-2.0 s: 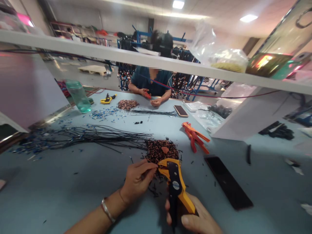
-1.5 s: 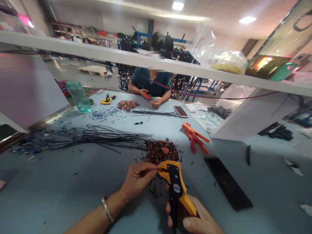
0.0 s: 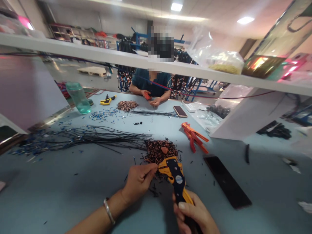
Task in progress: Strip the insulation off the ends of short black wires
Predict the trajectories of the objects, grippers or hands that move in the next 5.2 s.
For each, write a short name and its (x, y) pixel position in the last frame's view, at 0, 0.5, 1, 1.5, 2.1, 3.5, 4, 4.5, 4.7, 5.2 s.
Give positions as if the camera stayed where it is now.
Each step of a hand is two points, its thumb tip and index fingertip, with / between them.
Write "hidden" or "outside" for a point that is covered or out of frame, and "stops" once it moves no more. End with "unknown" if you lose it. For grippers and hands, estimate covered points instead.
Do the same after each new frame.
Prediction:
yellow and black wire stripper: (179, 180) (194, 172) (177, 179) (179, 181) (166, 193) (181, 181) (176, 184) stops
left hand: (154, 168)/(158, 173) (153, 166)/(156, 167) (152, 166)/(154, 168) (153, 168)/(154, 173) (165, 185)/(162, 184) (156, 168)/(159, 169) (151, 164)/(155, 164) (154, 166)/(158, 167) stops
right hand: (179, 203)/(174, 201) (196, 192)/(186, 183) (181, 210)/(170, 199) (178, 206)/(169, 195) (173, 207)/(170, 178) (177, 195)/(176, 191) (183, 212)/(168, 196) (183, 212)/(170, 201) (182, 214)/(169, 205) (181, 213)/(169, 203)

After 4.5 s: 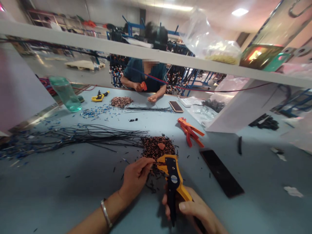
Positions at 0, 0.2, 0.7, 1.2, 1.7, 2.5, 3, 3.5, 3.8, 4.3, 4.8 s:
yellow and black wire stripper: (174, 179) (173, 180) (173, 180) (173, 181) (174, 182) (174, 181) (175, 180) (179, 176) (202, 165) (178, 177) (176, 181)
short black wire: (152, 162) (153, 163) (153, 163) (153, 165) (153, 165) (154, 166) (154, 166) (154, 167) (152, 163) (152, 165) (156, 170)
left hand: (151, 163)/(155, 164) (151, 164)/(156, 165) (152, 165)/(156, 166) (153, 166)/(156, 168) (153, 167)/(156, 170) (153, 167)/(156, 171) (153, 168)/(155, 172) (154, 169)/(157, 173) (151, 165)/(154, 168) (152, 166)/(153, 170) (158, 171)/(158, 177)
right hand: (182, 208)/(167, 197) (180, 209)/(167, 202) (179, 209)/(167, 199) (178, 209)/(167, 202) (177, 204)/(168, 198) (174, 203)/(169, 199) (173, 199)/(171, 199) (181, 197)/(174, 196) (199, 185)/(191, 179) (181, 204)/(170, 192) (173, 203)/(171, 197)

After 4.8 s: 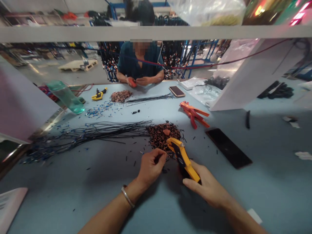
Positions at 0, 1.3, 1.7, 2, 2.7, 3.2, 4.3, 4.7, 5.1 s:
short black wire: (164, 153) (164, 154) (156, 148) (159, 148) (162, 149) stops
left hand: (166, 154)/(166, 159) (165, 154)/(168, 157) (155, 148)/(159, 148) (157, 148)/(161, 148) (160, 150)/(164, 151) (161, 151)/(165, 152) (161, 155)/(164, 157) stops
right hand: (182, 178)/(181, 173) (182, 170)/(179, 164) (189, 175)/(178, 167) (189, 176)/(177, 167) (190, 180)/(175, 169) (190, 184)/(175, 173) (193, 189)/(176, 174) (189, 184)/(179, 175) (185, 182)/(180, 178)

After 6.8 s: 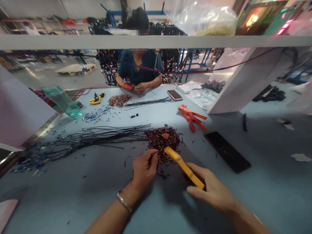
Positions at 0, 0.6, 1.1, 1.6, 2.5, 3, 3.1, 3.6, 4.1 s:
yellow and black wire stripper: (184, 167) (184, 166) (174, 170) (173, 167) (195, 152) (184, 163) (184, 164) (184, 168) (183, 169)
short black wire: (156, 152) (164, 159) hidden hidden (158, 152) (160, 153) (159, 153) (163, 155) (162, 156)
left hand: (155, 154)/(158, 152) (164, 160)/(166, 162) (169, 165)/(170, 169) (167, 165)/(168, 171) (156, 154)/(159, 155) (159, 154)/(160, 153) (159, 154)/(160, 153) (160, 157)/(164, 156) (161, 158)/(165, 159)
right hand: (187, 188)/(180, 170) (185, 185)/(178, 176) (179, 181)/(175, 161) (181, 179)/(173, 165) (198, 171)/(186, 158) (190, 187)/(176, 173) (191, 188)/(176, 173) (194, 192)/(176, 177) (192, 191)/(177, 179)

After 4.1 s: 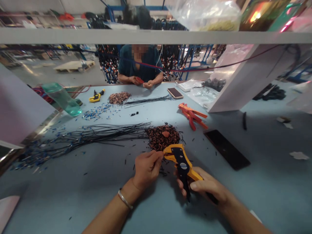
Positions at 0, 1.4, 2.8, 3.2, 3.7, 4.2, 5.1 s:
yellow and black wire stripper: (183, 166) (206, 147) (174, 170) (174, 169) (174, 165) (189, 158) (183, 165)
left hand: (161, 155)/(164, 157) (159, 153)/(161, 155) (174, 166)/(171, 169) (176, 167)/(174, 171) (173, 163)/(172, 165) (159, 151)/(162, 152) (162, 154)/(164, 159)
right hand: (192, 188)/(177, 176) (203, 163)/(196, 160) (183, 183)/(175, 161) (182, 179)/(175, 163) (182, 177)/(175, 169) (192, 177)/(183, 167) (190, 188)/(176, 176)

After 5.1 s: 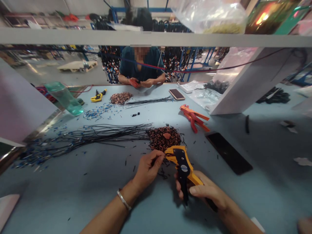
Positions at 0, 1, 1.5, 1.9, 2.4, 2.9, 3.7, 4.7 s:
yellow and black wire stripper: (184, 168) (185, 164) (191, 154) (202, 150) (207, 148) (208, 148) (206, 148) (204, 149)
short black wire: (163, 155) (158, 152) (153, 148) (153, 148) (180, 186) (166, 151) (157, 146) hidden
left hand: (163, 156)/(165, 161) (158, 153)/(159, 155) (153, 148)/(153, 151) (153, 148)/(153, 152) (176, 183)/(179, 191) (165, 153)/(167, 157) (157, 147)/(158, 150) (145, 161)/(144, 166)
right hand: (191, 192)/(177, 179) (193, 188)/(178, 175) (195, 172)/(183, 161) (205, 167)/(192, 154) (208, 163)/(198, 152) (209, 163)/(198, 151) (206, 163)/(196, 153) (205, 165)/(194, 155)

